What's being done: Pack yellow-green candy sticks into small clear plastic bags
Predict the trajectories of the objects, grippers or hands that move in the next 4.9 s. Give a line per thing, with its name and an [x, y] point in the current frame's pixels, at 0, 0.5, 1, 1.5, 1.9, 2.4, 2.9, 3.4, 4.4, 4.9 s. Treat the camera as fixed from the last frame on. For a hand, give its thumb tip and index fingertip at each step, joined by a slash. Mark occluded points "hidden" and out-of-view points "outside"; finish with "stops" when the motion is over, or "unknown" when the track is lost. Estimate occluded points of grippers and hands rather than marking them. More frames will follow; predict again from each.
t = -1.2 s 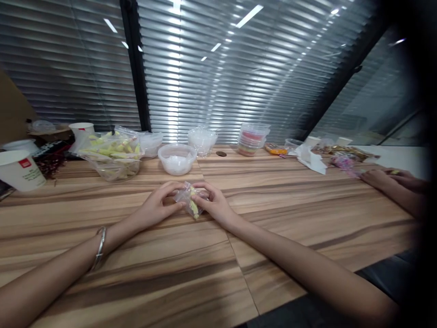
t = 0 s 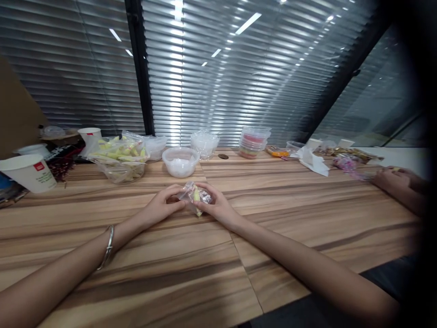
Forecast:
small clear plastic bag with yellow-green candy stick: [195, 199] [196, 201] [189, 205] [195, 198] [197, 194] [192, 190] [192, 191] [192, 191] [185, 191] [187, 192]
left hand: [189, 202]/[194, 191] [189, 207]/[196, 190] [188, 203]/[194, 196] [186, 198]/[189, 187] [187, 200]/[190, 191] [180, 191]/[184, 185] [181, 192]/[182, 185] [180, 192]/[182, 186] [175, 184]/[177, 188] [179, 188]/[182, 184]
right hand: [196, 203]/[194, 184] [196, 205]/[191, 185] [195, 206]/[190, 192] [199, 199]/[199, 188] [201, 195]/[201, 189] [204, 191]/[203, 189] [202, 194]/[204, 193] [202, 194]/[205, 195] [198, 200]/[202, 192] [195, 205]/[190, 199]

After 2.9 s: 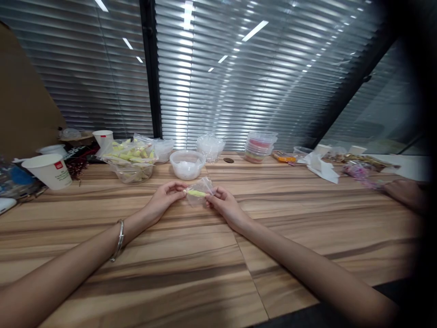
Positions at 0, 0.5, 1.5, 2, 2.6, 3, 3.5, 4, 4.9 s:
small clear plastic bag with yellow-green candy stick: [198, 192] [198, 192] [192, 193] [193, 193] [192, 191] [187, 187] [193, 185] [192, 187] [189, 188]
left hand: [188, 193]/[189, 186] [187, 193]/[188, 187] [182, 185]/[184, 189] [186, 189]/[189, 185] [186, 188]/[187, 186] [183, 184]/[183, 179] [186, 187]/[186, 182] [187, 190]/[185, 188] [181, 183]/[181, 180]
right hand: [208, 195]/[210, 195] [208, 196]/[211, 197] [204, 202]/[208, 194] [201, 207]/[196, 200] [197, 204]/[193, 193] [188, 191]/[188, 194] [199, 187]/[200, 183] [201, 187]/[203, 183] [190, 195]/[192, 188]

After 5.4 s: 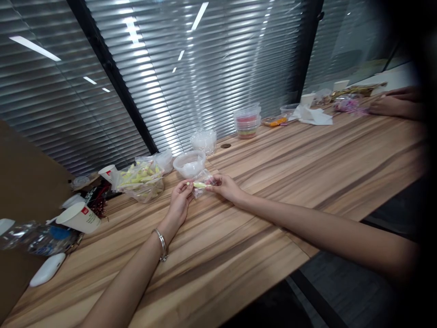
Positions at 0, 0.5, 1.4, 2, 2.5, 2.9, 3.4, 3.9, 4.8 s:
small clear plastic bag with yellow-green candy stick: [201, 185] [203, 182] [207, 184] [209, 182] [207, 183] [208, 184] [208, 184] [206, 191] [205, 192]
left hand: [194, 184]/[193, 181] [195, 186]/[194, 183] [205, 191]/[201, 187] [205, 190]/[204, 187] [207, 192]/[204, 186] [208, 192]/[202, 185] [206, 191]/[198, 181] [196, 185]/[199, 181] [195, 184]/[199, 181]

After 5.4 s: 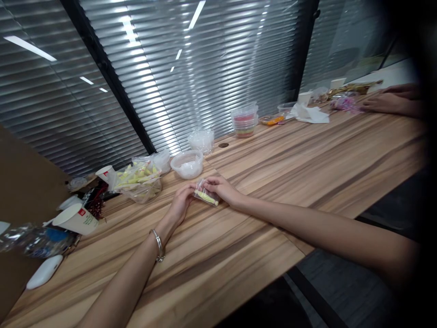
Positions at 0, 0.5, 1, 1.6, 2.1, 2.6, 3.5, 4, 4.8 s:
small clear plastic bag with yellow-green candy stick: [205, 194] [212, 192] [207, 190] [208, 187] [199, 183] [202, 182] [203, 180] [200, 180] [189, 179]
yellow-green candy stick: hidden hidden hidden hidden hidden [274, 147] [274, 147] [274, 147] [221, 163]
left hand: [195, 191]/[200, 189] [203, 194]/[207, 189] [196, 187]/[200, 186] [199, 188]/[199, 187] [195, 190]/[190, 190] [192, 185]/[193, 188] [200, 193]/[198, 185] [197, 192]/[193, 190] [194, 190]/[193, 183]
right hand: [203, 185]/[203, 189] [207, 185]/[210, 190] [205, 182]/[207, 188] [206, 180]/[207, 185] [207, 185]/[203, 182] [209, 180]/[208, 172] [208, 179]/[207, 173] [238, 154]/[233, 151] [226, 169]/[222, 166]

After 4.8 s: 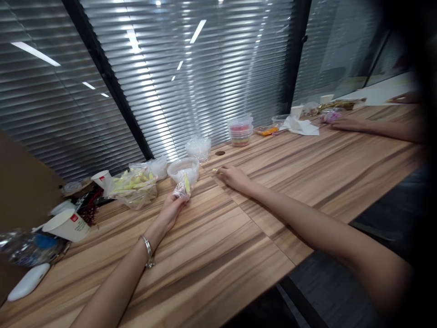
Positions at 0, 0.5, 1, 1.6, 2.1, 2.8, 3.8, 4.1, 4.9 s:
small clear plastic bag with yellow-green candy stick: [184, 186] [187, 185] [187, 194] [190, 198] [190, 200] [190, 196] [192, 197] stops
yellow-green candy stick: [216, 171] [199, 172] [189, 188] [202, 179] [199, 186] [196, 186] [196, 187] [194, 188] [189, 194]
right hand: [221, 177]/[218, 174] [211, 176]/[200, 172] [204, 193]/[192, 190] [209, 173]/[210, 173] [204, 180]/[207, 181] [206, 182]/[206, 183] [205, 185]/[200, 182] [204, 185]/[202, 184] [201, 191]/[197, 188]

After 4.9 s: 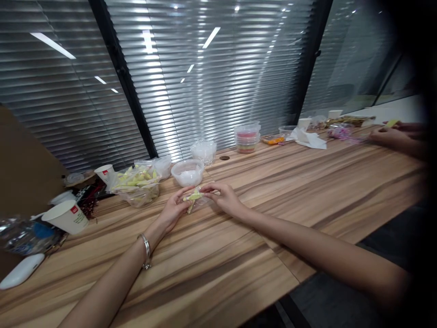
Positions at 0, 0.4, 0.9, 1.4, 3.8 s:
small clear plastic bag with yellow-green candy stick: [195, 201] [193, 198] [190, 194] [192, 197] [192, 200]
left hand: [195, 201]/[195, 186] [191, 200]/[190, 184] [184, 192]/[185, 187] [188, 195]/[188, 190] [195, 199]/[195, 191]
right hand: [205, 194]/[201, 191] [205, 198]/[196, 190] [203, 195]/[198, 182] [203, 201]/[197, 183] unknown

